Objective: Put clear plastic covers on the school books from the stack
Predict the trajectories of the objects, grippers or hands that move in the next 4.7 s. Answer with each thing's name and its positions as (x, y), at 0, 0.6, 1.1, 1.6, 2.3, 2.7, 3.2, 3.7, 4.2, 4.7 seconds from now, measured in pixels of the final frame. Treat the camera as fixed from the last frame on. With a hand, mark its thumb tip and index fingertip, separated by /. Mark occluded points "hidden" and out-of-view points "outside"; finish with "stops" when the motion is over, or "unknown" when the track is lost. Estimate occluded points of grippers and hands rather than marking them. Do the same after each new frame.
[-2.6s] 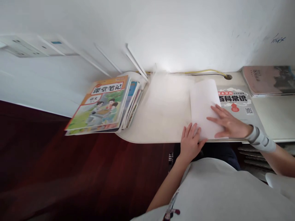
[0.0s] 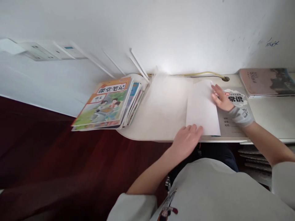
colorful children's encyclopedia book: (218, 112) (217, 113) (215, 114) (213, 114) (213, 115) (213, 117) (212, 112) stops
clear plastic book cover: (202, 109) (200, 110) (198, 111) (194, 111) (195, 112) (194, 113) (193, 113) (194, 110) (193, 110) (192, 112)
left hand: (198, 135)/(200, 132) (208, 136)/(212, 127) (202, 136)/(207, 127) (197, 136)/(203, 126) (202, 136)/(207, 128) (168, 120)/(164, 119) (164, 117)/(165, 121) (165, 114)/(172, 117) (153, 126)/(167, 113) (164, 127)/(166, 119)
right hand: (211, 97)/(210, 89) (204, 101)/(206, 88) (201, 103)/(203, 90) (202, 101)/(203, 90) (199, 106)/(199, 94) (199, 105)/(202, 94) (199, 142)/(198, 120) (200, 139)/(195, 124) (209, 134)/(203, 126) (201, 133)/(194, 126)

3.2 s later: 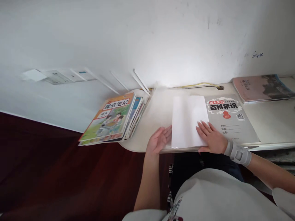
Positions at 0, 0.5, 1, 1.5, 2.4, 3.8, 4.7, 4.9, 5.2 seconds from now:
colorful children's encyclopedia book: (209, 120) (209, 119) (209, 119) (209, 120) (229, 117) (225, 125) stops
clear plastic book cover: (190, 122) (191, 119) (190, 119) (190, 121) (229, 117) (227, 125) stops
left hand: (164, 128)/(164, 131) (164, 125)/(171, 127) (153, 136)/(166, 124) (163, 137)/(166, 129) (238, 116)/(231, 102) (200, 109)/(195, 113) (197, 117)/(197, 116) stops
right hand: (198, 151)/(196, 128) (199, 147)/(193, 132) (207, 142)/(201, 134) (200, 142)/(192, 134) (243, 115)/(233, 106) (238, 104)/(239, 100) (211, 95)/(210, 97) (210, 95)/(207, 99) (207, 98)/(206, 98)

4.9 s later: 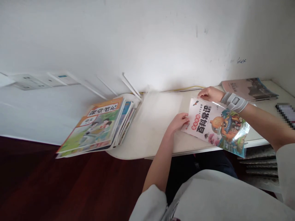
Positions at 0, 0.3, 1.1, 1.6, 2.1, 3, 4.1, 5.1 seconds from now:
colorful children's encyclopedia book: (216, 126) (216, 126) (216, 124) (217, 127) (213, 127) (208, 122) (207, 122) (206, 122)
clear plastic book cover: (218, 126) (218, 126) (217, 124) (217, 127) (213, 126) (208, 122) (207, 122) (206, 122)
left hand: (190, 119)/(190, 119) (190, 119)/(190, 119) (189, 120)/(188, 122) (205, 123)/(205, 114) (198, 103)/(197, 106) (204, 111)/(199, 106) (204, 113)/(203, 107) (185, 109)/(181, 109)
right hand: (201, 98)/(199, 101) (199, 100)/(197, 100) (201, 96)/(202, 98) (231, 125)/(228, 117) (241, 114)/(243, 120) (226, 102)/(224, 100) (206, 111)/(204, 106) (218, 108)/(220, 105)

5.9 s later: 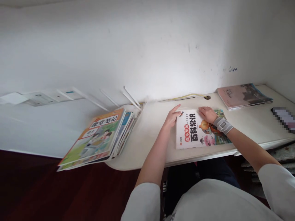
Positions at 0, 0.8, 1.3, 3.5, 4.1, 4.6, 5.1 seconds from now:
colorful children's encyclopedia book: (202, 128) (204, 127) (206, 129) (240, 95) (238, 94) stops
clear plastic book cover: (202, 128) (204, 127) (206, 129) (240, 95) (238, 94) stops
clear plastic book cover: (152, 128) (152, 128) (152, 128) (152, 128) (150, 130) (153, 128) (197, 116)
left hand: (182, 112)/(180, 105) (182, 114)/(179, 117) (188, 115)/(190, 117) (190, 143)/(190, 138) (170, 130)/(168, 128) (169, 133)/(170, 134) (186, 129)/(189, 131)
right hand: (199, 113)/(198, 109) (219, 106)/(221, 111) (221, 110)/(220, 110) (249, 99)/(253, 96) (216, 118)/(214, 115) (195, 144)/(191, 139) (201, 139)/(209, 123)

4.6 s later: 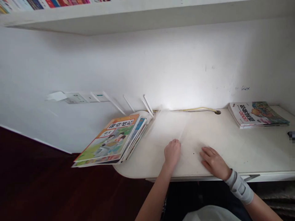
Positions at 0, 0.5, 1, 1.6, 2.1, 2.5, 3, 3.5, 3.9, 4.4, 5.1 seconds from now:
clear plastic book cover: (165, 136) (211, 130) (205, 138) (211, 138) stops
orange class notes book: (111, 139) (111, 139) (111, 139) (111, 139) (114, 143) (121, 117) (184, 141) (191, 142) (188, 143) stops
left hand: (178, 143)/(178, 145) (200, 143)/(202, 145) (173, 154)/(172, 149) (136, 139)/(128, 133) (124, 148)/(124, 146) (104, 147)/(95, 133) (172, 146)/(172, 140) (176, 150)/(173, 142) (172, 150)/(172, 144) (174, 157)/(172, 151) (170, 160)/(169, 154)
right hand: (204, 160)/(199, 154) (211, 155)/(221, 139) (230, 161)/(224, 154) (227, 164)/(225, 154) (227, 164)/(226, 154) (226, 163)/(225, 154) (226, 162)/(224, 154) (226, 162)/(224, 153) (226, 161)/(224, 153) (206, 168)/(205, 156) (204, 165)/(201, 156)

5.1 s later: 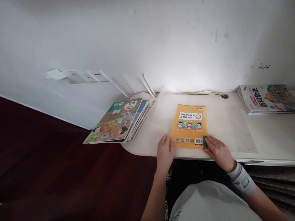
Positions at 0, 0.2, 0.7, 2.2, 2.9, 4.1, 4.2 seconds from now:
clear plastic book cover: (216, 124) (216, 124) (216, 124) (237, 127) (231, 125) (224, 125) (224, 125)
orange class notes book: (189, 126) (189, 126) (196, 126) (203, 124) stops
left hand: (172, 142)/(172, 136) (172, 141)/(172, 135) (203, 141)/(209, 130) (230, 144)/(232, 138) (229, 144)/(232, 138) (228, 145)/(231, 141) (228, 145)/(232, 141)
right hand: (206, 149)/(203, 140) (206, 148)/(204, 140) (218, 144)/(213, 136) (239, 144)/(242, 135) (235, 124)/(236, 126) (232, 110)/(231, 111) (232, 110)/(231, 111)

